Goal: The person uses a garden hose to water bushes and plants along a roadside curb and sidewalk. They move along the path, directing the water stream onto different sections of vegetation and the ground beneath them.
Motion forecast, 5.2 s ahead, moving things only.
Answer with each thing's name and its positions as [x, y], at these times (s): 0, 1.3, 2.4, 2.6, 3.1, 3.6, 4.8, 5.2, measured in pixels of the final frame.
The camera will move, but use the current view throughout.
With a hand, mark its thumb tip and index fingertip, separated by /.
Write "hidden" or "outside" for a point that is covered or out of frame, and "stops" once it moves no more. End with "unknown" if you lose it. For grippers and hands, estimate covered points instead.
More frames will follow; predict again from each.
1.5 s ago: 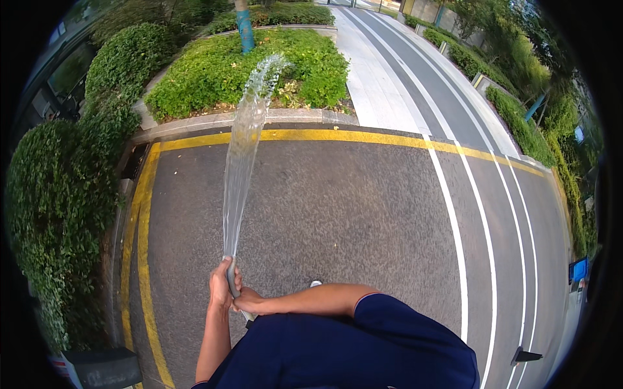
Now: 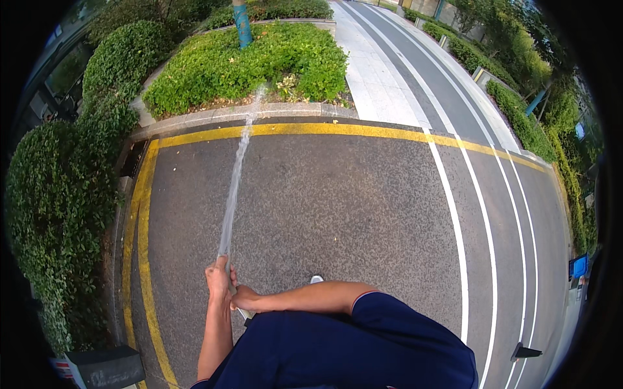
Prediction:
white-green garden hose: [231, 286] [242, 284] [241, 280] [232, 282] [224, 296] [223, 300] [233, 303] [219, 299]
left hand: [223, 256]/[229, 267] [237, 254]/[242, 264] [234, 250]/[241, 264] [222, 252]/[230, 265] [200, 269]/[210, 277] [201, 276]/[211, 282] [208, 267]/[221, 274] [197, 260]/[212, 264]
right hand: [233, 305]/[233, 303] [234, 302]/[237, 305] [236, 297]/[239, 297] [235, 298]/[236, 298] [233, 310]/[232, 304] [233, 316]/[233, 314] [227, 300]/[223, 293] [206, 265]/[199, 273]

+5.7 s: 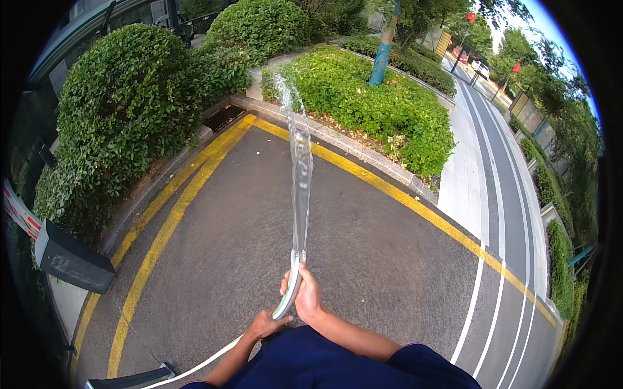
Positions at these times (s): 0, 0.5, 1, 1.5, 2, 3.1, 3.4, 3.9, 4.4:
white-green garden hose: [286, 301] [302, 302] [380, 318] [442, 287] [476, 250] [508, 185] [508, 171] [507, 155] [502, 142]
left hand: [292, 318]/[284, 311] [294, 318]/[287, 318] [289, 365]/[278, 365] [354, 381]/[346, 382] [428, 345]/[420, 349] [492, 229]/[489, 229] [501, 205]/[501, 205] [508, 178]/[509, 179] [504, 158]/[502, 159]
right hand: [305, 266]/[290, 276] [324, 263]/[313, 275] [419, 272]/[417, 284] [461, 247]/[466, 256] [484, 215]/[489, 221] [521, 163]/[520, 165] [518, 151]/[518, 153] [514, 138]/[515, 139] [504, 127]/[505, 127]

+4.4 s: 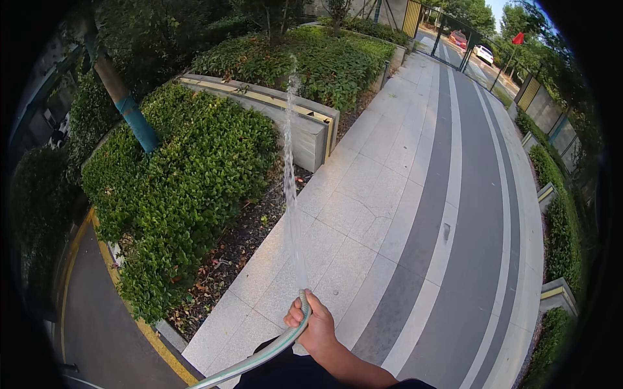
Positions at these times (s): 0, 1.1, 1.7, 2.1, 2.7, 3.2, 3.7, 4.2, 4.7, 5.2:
white-green garden hose: [286, 339] [235, 294] [303, 247] [380, 167] [365, 158] [323, 195] [234, 253] [207, 282] [180, 311] [130, 294]
left hand: outside [174, 372]/[173, 374] [198, 360]/[194, 362] [299, 281]/[295, 286] [257, 262]/[254, 266] [214, 287]/[209, 291] [208, 287]/[203, 279] [207, 263]/[217, 266] [179, 290]/[192, 296] [124, 267]/[135, 280]
right hand: [308, 290]/[299, 304] [217, 246]/[216, 258] [302, 199]/[306, 206] [382, 135]/[382, 140] [373, 121]/[374, 124] [334, 140]/[332, 145] [241, 199]/[233, 210] [215, 255]/[208, 262] [185, 286]/[178, 293] [126, 300]/[139, 288]

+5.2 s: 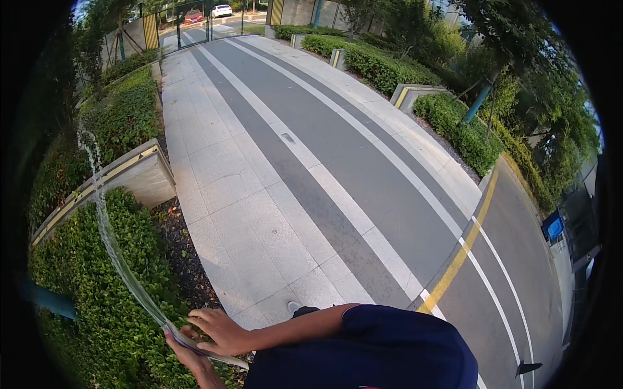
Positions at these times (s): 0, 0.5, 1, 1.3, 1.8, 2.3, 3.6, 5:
white-green garden hose: [195, 346] [205, 359] [224, 365] [222, 363] [219, 374] [214, 356] [204, 362] [211, 360]
left hand: [165, 330]/[183, 330] [172, 346]/[190, 349] [188, 357]/[202, 357] [187, 357]/[202, 357] [185, 372]/[200, 371] [189, 351]/[207, 355] [171, 345]/[189, 351] [177, 355]/[196, 346]
right hand: [200, 346]/[191, 321] [219, 376]/[231, 370] [238, 372]/[244, 370] [239, 370]/[244, 368] [234, 381]/[238, 377] [227, 377]/[225, 369] [213, 373]/[215, 367] [220, 370]/[224, 368]

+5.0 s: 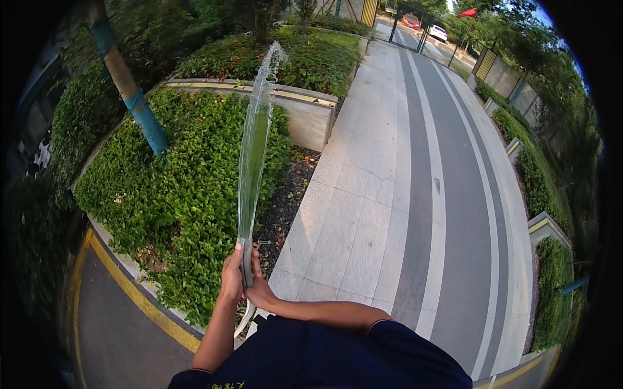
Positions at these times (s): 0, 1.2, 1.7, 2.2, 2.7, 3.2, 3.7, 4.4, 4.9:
white-green garden hose: [248, 274] [228, 263] [227, 260] [225, 268] [225, 266] [218, 279] [213, 287] [221, 285] [223, 294]
left hand: [236, 244]/[256, 255] [212, 227]/[223, 241] [210, 225]/[221, 237] [207, 237]/[217, 245] [205, 240]/[221, 248] [204, 251]/[213, 260] [194, 262]/[204, 269] [194, 263]/[207, 269] [192, 277]/[202, 280]
right hand: [242, 287]/[245, 289] [225, 278]/[230, 283] [228, 278]/[232, 281] [228, 286]/[234, 289] [227, 283]/[232, 290] [226, 300]/[228, 299] [221, 303]/[224, 305] [221, 297]/[224, 299] [229, 303]/[230, 306]

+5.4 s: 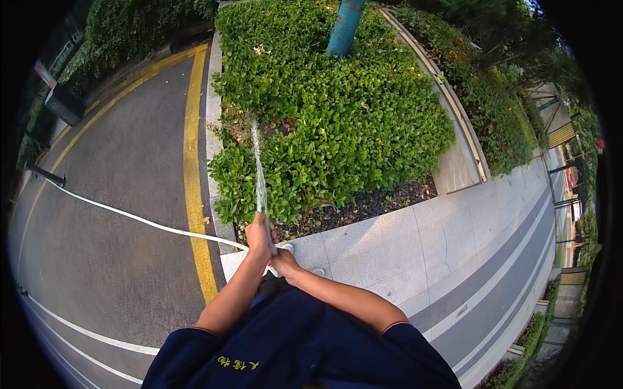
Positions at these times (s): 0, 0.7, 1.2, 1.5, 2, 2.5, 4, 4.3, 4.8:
white-green garden hose: [272, 247] [296, 242] [297, 238] [292, 240] [300, 242] [303, 240] [295, 273] [297, 288] [240, 296]
left hand: [262, 214]/[270, 226] [305, 209]/[308, 225] [303, 206]/[307, 223] [298, 207]/[303, 223] [321, 216]/[321, 229] [320, 214]/[321, 226] [245, 259]/[248, 258] [184, 328]/[187, 329] [150, 319]/[153, 319]
right hand: [268, 259]/[266, 261] [284, 243]/[283, 242] [286, 244]/[284, 242] [281, 243]/[280, 243] [284, 245]/[283, 245] [288, 240]/[286, 243] [321, 234]/[308, 242] [332, 254]/[321, 259] [265, 258]/[258, 262]

